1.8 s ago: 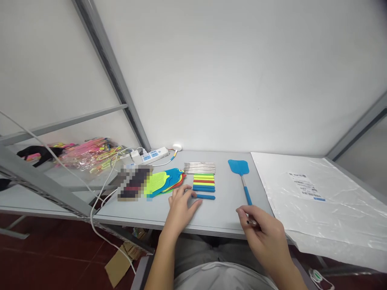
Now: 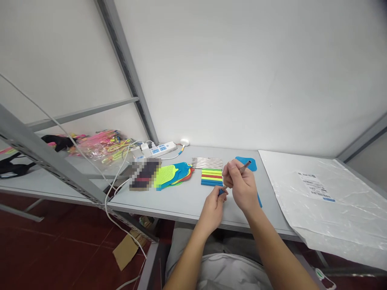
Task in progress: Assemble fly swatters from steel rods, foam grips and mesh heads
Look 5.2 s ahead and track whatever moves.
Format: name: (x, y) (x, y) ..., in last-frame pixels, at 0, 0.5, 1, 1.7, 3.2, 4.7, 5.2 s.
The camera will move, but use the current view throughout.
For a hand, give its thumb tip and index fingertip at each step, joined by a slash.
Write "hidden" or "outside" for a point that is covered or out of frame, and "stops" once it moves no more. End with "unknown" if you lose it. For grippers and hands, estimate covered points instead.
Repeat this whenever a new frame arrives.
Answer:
telescopic steel rod: (237, 174) (222, 176) (220, 182) hidden (166, 171) (231, 185) (252, 199)
blue foam grip: (221, 192) (217, 192) (219, 192) (216, 192) (163, 185) (223, 202) (236, 210)
blue mesh swatter head: (180, 171) (180, 171) (180, 171) (180, 171) (178, 174) (247, 208) (307, 189)
left hand: (224, 193)/(228, 195) (223, 191)/(226, 187) (224, 191)/(228, 192) (222, 191)/(223, 178) (164, 185)/(164, 182) (234, 199)/(235, 198) (246, 208)/(249, 208)
right hand: (230, 163)/(225, 177) (214, 172)/(210, 174) (220, 159)/(217, 171) (212, 165)/(212, 177) (181, 171)/(184, 173) (254, 204)/(247, 201) (298, 190)/(294, 193)

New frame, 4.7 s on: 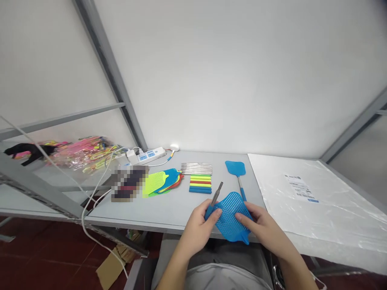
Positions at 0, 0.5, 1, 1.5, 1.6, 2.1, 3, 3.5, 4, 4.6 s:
telescopic steel rod: (217, 193) (238, 207) (241, 213) (240, 214) (241, 216) (237, 216) (232, 221) (227, 223) (252, 220) (266, 214)
blue foam grip: (209, 212) (222, 219) (223, 222) (220, 224) (221, 225) (220, 225) (218, 235) hidden hidden (164, 237)
blue mesh swatter head: (233, 217) (290, 195) (298, 199) (298, 200) (298, 200) (285, 198) (266, 196) (254, 203) (317, 191) outside
left hand: (219, 208)/(221, 207) (232, 217)/(236, 217) (233, 222)/(238, 218) (231, 224)/(236, 222) (231, 225)/(237, 224) (229, 225)/(233, 226) (230, 231)/(228, 245) (224, 225)/(224, 235) (226, 236)/(220, 251) (211, 227)/(204, 237)
right hand: (239, 213)/(233, 209) (280, 196)/(277, 199) (286, 199)/(282, 201) (283, 199)/(279, 207) (283, 199)/(279, 208) (269, 201)/(271, 214) (242, 209)/(251, 226) (229, 215)/(235, 230) (280, 197)/(276, 202) (311, 201)/(300, 209)

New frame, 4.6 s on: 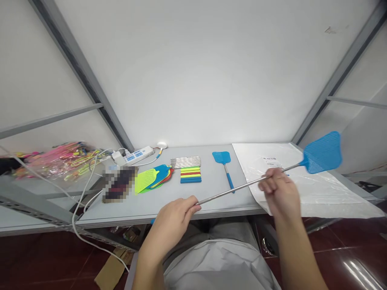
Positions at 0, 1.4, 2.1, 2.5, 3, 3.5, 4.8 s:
telescopic steel rod: (242, 187) (232, 185) (182, 197) (218, 196) (218, 190) (209, 193) (230, 186)
blue foam grip: (158, 221) (99, 212) (19, 243) (95, 226) (133, 211) (156, 204) (215, 200)
blue mesh swatter head: (322, 153) (338, 163) (289, 167) (322, 170) (296, 170) (267, 179) (253, 167)
left hand: (199, 206)/(195, 215) (142, 202)/(159, 202) (65, 226)/(82, 221) (50, 234)/(67, 229) (114, 202)/(114, 213) (140, 196)/(139, 204) (216, 202)/(220, 205)
right hand: (273, 170)/(266, 178) (252, 176)/(245, 183) (254, 172)/(249, 178) (293, 170)/(288, 176) (264, 173)/(258, 178) (242, 176)/(232, 176) (247, 170)/(246, 177)

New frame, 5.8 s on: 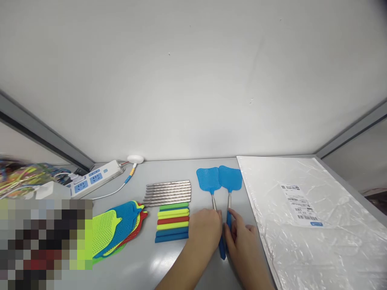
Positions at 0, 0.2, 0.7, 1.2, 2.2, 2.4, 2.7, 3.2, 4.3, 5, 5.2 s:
blue foam grip: (221, 241) (220, 236) (219, 233) stops
assembled blue fly swatter: (230, 201) (225, 198) (223, 197) (223, 197) (221, 203) stops
telescopic steel rod: hidden hidden hidden hidden hidden hidden hidden (169, 186) (247, 264) (225, 257) (212, 257)
blue foam grip: (172, 239) (172, 239) (172, 239) (172, 239) (172, 239) (172, 239) (172, 239) (172, 239) (170, 273) (197, 250) (195, 251)
left hand: (218, 211)/(216, 220) (218, 207)/(216, 217) (215, 205)/(215, 214) (215, 206)/(214, 216) (200, 250)/(202, 243) (166, 254)/(168, 247) (159, 263)/(163, 244) (158, 265)/(159, 253) outside/(159, 282) (197, 263)/(202, 252) (193, 263)/(198, 251)
right hand: (228, 224)/(227, 211) (226, 221)/(221, 211) (224, 220)/(220, 210) (225, 218)/(220, 209) (225, 226)/(222, 213) (201, 233)/(197, 222) (168, 220)/(171, 219) (168, 184)/(171, 187) (221, 261)/(224, 273) (204, 247)/(203, 258) (192, 250)/(187, 263)

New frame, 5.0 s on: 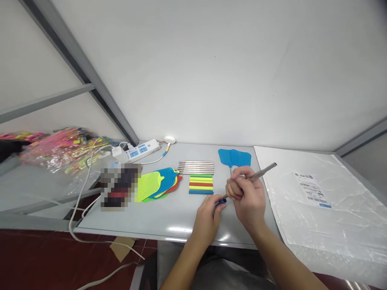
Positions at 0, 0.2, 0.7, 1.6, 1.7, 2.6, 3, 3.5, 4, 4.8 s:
telescopic steel rod: (250, 180) (241, 182) (224, 190) (213, 200) (213, 200) (150, 187) (151, 186) (152, 186) (148, 185) (234, 193)
blue foam grip: (220, 202) (218, 202) (218, 203) hidden hidden (147, 202) (147, 202) (147, 202) (146, 201) (220, 207)
blue mesh swatter head: (167, 180) (167, 180) (167, 180) (167, 180) (167, 180) (166, 183) (170, 184) (168, 182) (193, 174) (267, 167)
left hand: (222, 205)/(225, 200) (219, 204)/(222, 199) (219, 206)/(222, 198) (220, 205)/(226, 206) (218, 206)/(225, 206) (148, 200)/(146, 190) (149, 199)/(148, 191) (150, 199)/(149, 190) (148, 198)/(148, 188) (227, 205)/(230, 204)
right hand: (236, 176)/(236, 180) (227, 179)/(225, 184) (216, 189)/(212, 177) (213, 183)/(212, 194) (212, 182)/(211, 193) (164, 199)/(163, 185) (174, 192)/(176, 176) (168, 191)/(163, 191) (201, 179)/(200, 175) (269, 176)/(261, 184)

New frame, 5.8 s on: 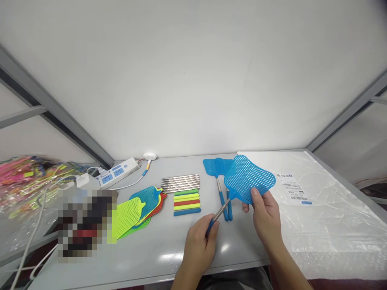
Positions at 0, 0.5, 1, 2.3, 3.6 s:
telescopic steel rod: (222, 209) (222, 212) (226, 215) (222, 228) outside
blue foam grip: (210, 227) (210, 229) (214, 228) hidden outside
blue mesh swatter head: (249, 180) (249, 181) (256, 185) (248, 201) outside
left hand: (216, 224)/(218, 220) (216, 225)/(219, 221) (218, 228)/(222, 222) (221, 232)/(221, 241) outside
right hand: (253, 188)/(249, 200) (253, 191)/(250, 202) (245, 191)/(247, 204) (225, 219)/(229, 232) outside

